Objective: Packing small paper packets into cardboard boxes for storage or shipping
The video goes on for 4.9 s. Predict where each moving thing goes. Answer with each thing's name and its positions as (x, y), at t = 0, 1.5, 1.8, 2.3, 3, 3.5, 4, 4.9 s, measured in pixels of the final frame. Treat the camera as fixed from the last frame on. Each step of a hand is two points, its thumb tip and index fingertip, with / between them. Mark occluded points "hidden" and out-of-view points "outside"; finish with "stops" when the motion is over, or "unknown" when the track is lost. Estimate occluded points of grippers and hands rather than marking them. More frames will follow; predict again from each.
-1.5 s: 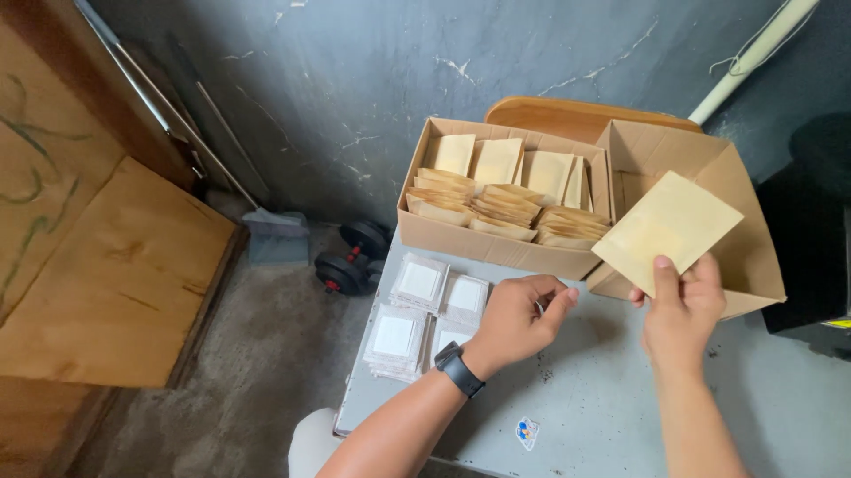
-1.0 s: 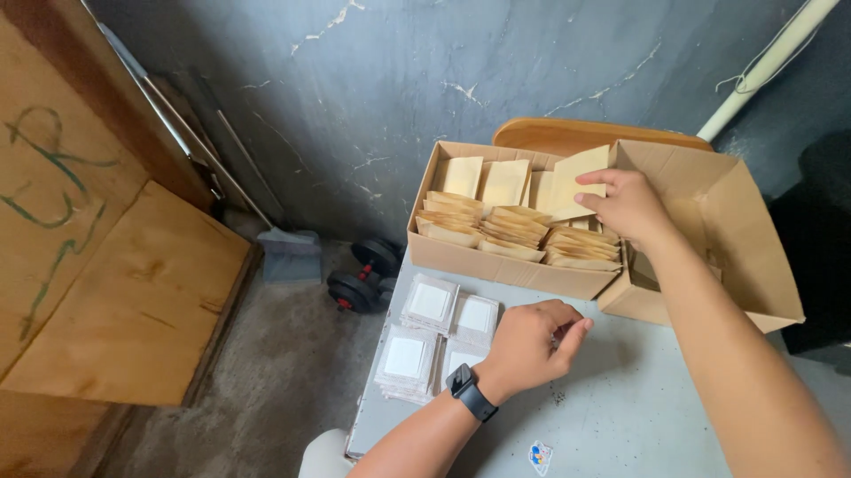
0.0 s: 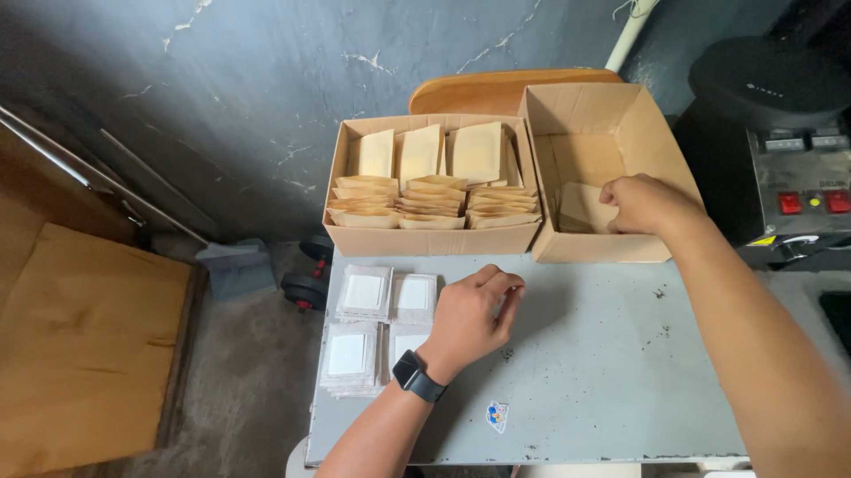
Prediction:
kraft paper pouch: (588, 211) (520, 261) (510, 273) (504, 281) (507, 285) (485, 267) (494, 272) (478, 280)
left hand: (517, 291)/(520, 289) (497, 269)/(483, 285) (505, 268)/(487, 275) (503, 266)/(503, 276) (503, 271)/(502, 280) (490, 270)/(490, 283) (509, 285)/(503, 292) (451, 247)/(457, 231)
right hand: (614, 231)/(608, 205) (521, 256)/(522, 272) (528, 269)/(512, 254) (519, 278)/(502, 257) (515, 282)/(498, 266) (533, 304)/(506, 259) (528, 280)/(519, 297) (522, 299)/(510, 296)

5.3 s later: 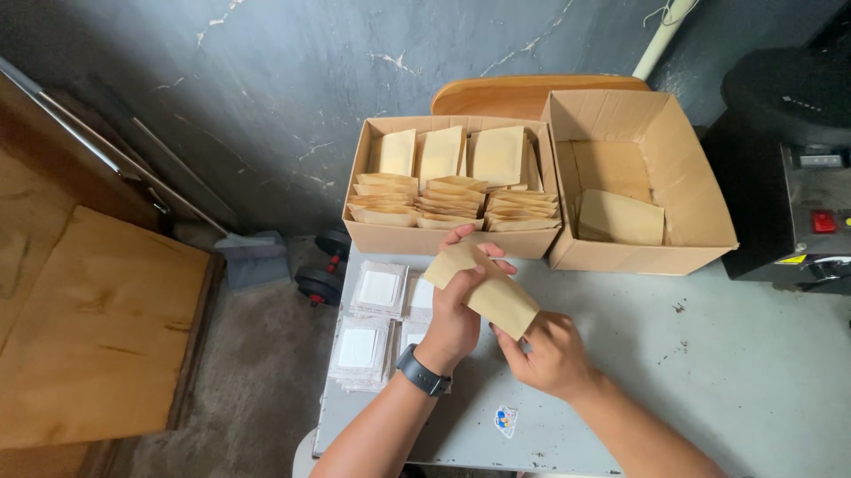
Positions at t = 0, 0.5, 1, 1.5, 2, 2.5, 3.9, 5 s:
kraft paper pouch: (483, 288) (481, 291) (421, 260) (374, 211) (372, 232) (369, 234) (384, 232) (427, 243)
white filter sachet: (422, 295) (422, 295) (422, 295) (422, 295) (422, 295) (422, 295) (468, 281) (508, 265)
left hand: (479, 269)/(474, 231) (486, 272)/(475, 233) (415, 237)/(396, 212) (320, 187)/(341, 149) (324, 207)/(352, 172) (324, 210)/(351, 173) (344, 207)/(363, 174) (444, 233)/(383, 180)
right hand: (499, 328)/(510, 324) (490, 328)/(499, 313) (501, 318)/(499, 299) (485, 319)/(482, 315) (457, 324)/(448, 314) (432, 313)/(431, 293) (473, 276)/(466, 268) (493, 263)/(492, 255)

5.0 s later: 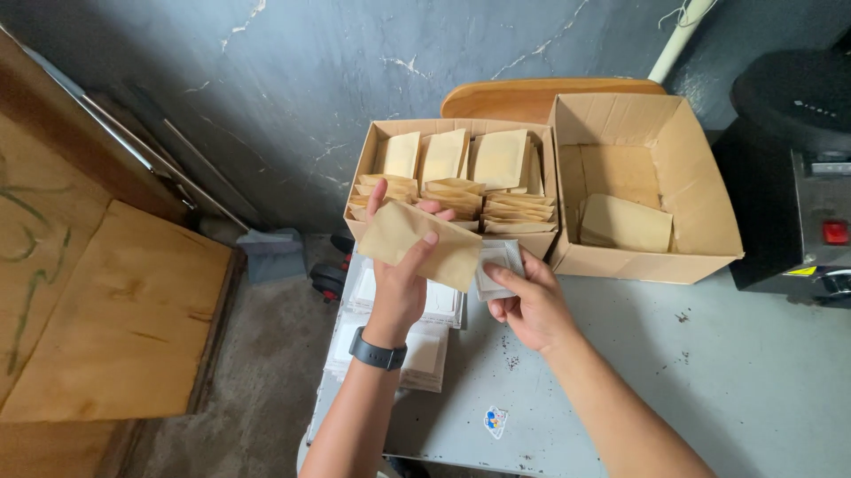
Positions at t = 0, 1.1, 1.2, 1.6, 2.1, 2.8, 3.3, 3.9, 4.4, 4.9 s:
kraft paper pouch: (420, 246) (422, 260) (421, 260) (421, 260) (425, 259) (425, 260) (428, 264) (447, 258) (425, 267) (407, 267)
white filter sachet: (499, 270) (499, 268) (499, 267) (500, 267) (501, 267) (500, 267) (500, 278) (514, 273) (465, 316) (444, 312)
left hand: (436, 236)/(380, 183) (437, 257)/(376, 200) (435, 256)/(376, 200) (438, 256)/(378, 201) (441, 257)/(379, 202) (442, 257)/(380, 203) (447, 260)/(388, 203) (457, 265)/(394, 201) (420, 249)/(397, 213) (387, 241)/(381, 231)
right hand: (488, 267)/(488, 259) (477, 275)/(486, 260) (480, 274)/(489, 262) (483, 271)/(491, 261) (490, 268)/(495, 261) (485, 266)/(493, 258) (489, 263)/(488, 261) (486, 269)/(504, 251) (469, 298)/(453, 301) (478, 321)/(460, 316)

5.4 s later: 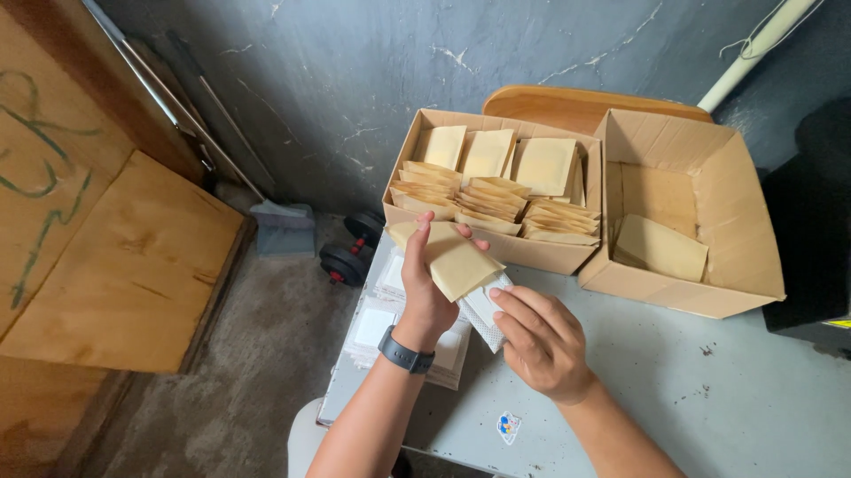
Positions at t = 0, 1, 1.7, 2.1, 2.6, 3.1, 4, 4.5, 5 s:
kraft paper pouch: (449, 258) (447, 260) (464, 253) (468, 249) (455, 247) (451, 245) (458, 256) (443, 259) (449, 261)
white filter sachet: (487, 309) (485, 305) (515, 284) (513, 285) (511, 283) (512, 279) (490, 300) (474, 304) hidden
left hand: (427, 222)/(433, 219) (432, 233)/(424, 211) (440, 224)/(439, 222) (466, 224)/(440, 220) (453, 220)/(430, 219) (447, 222)/(428, 219) (464, 239)/(450, 213) (427, 232)/(417, 208) (435, 232)/(450, 213)
right hand: (519, 325)/(501, 317) (499, 297)/(492, 298) (523, 282)/(519, 275) (510, 281)/(506, 270) (514, 283)/(515, 273) (522, 282)/(520, 271) (510, 287)/(498, 287) (494, 294)/(487, 291) (477, 298)/(478, 292)

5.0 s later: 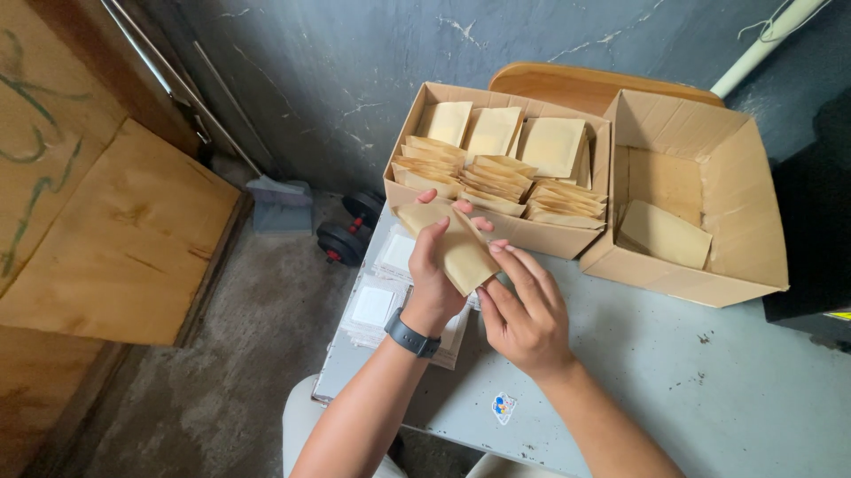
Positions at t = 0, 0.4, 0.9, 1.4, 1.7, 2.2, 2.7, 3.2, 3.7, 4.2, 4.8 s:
kraft paper pouch: (451, 243) (461, 244) (463, 248) (549, 234) (573, 244) (553, 245) (538, 264) (515, 259) (583, 235) (561, 239) (527, 232)
left hand: (438, 213)/(454, 193) (473, 232)/(461, 184) (467, 234)/(461, 187) (518, 239)/(517, 225) (545, 264)/(536, 260) (560, 278)/(539, 276) (540, 247)/(529, 258) (514, 229)/(510, 248) (547, 268)/(529, 286) (540, 269)/(526, 269) (534, 247)/(519, 260)
right hand: (479, 282)/(481, 276) (482, 277)/(483, 272) (497, 278)/(492, 278) (571, 260)/(589, 248) (600, 242)/(620, 225) (599, 258)/(586, 248) (563, 237)/(550, 247) (529, 254)/(520, 270) (602, 244)/(583, 253) (584, 247)/(563, 251) (507, 270)/(507, 284)

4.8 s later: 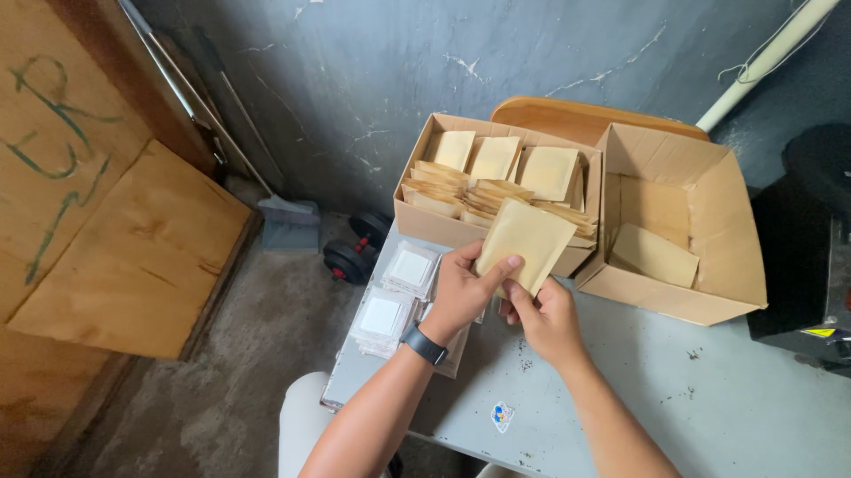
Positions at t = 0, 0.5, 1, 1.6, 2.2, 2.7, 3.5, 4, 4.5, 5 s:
kraft paper pouch: (524, 246) (535, 287) (584, 210) (453, 149) stops
kraft paper pouch: (654, 256) (654, 256) (654, 256) (654, 256) (654, 256) (640, 256) (642, 279) (503, 408) (466, 421) (470, 408)
left hand: (530, 259)/(518, 272) (526, 262)/(486, 286) (516, 257)/(516, 281) (533, 271)/(530, 294) (544, 280)/(525, 297) (544, 276)/(522, 306) (546, 341)/(534, 308) (468, 400)/(463, 411) (414, 401)/(423, 412) (440, 368)/(431, 394)
right hand: (507, 283)/(507, 296) (555, 275)/(546, 268) (627, 188)/(613, 202) (463, 140)/(474, 141) (625, 149)/(622, 149) (642, 279)/(644, 258) (670, 288)/(673, 279) (534, 415)/(542, 426) (498, 417)/(491, 435) (509, 422)/(503, 446)

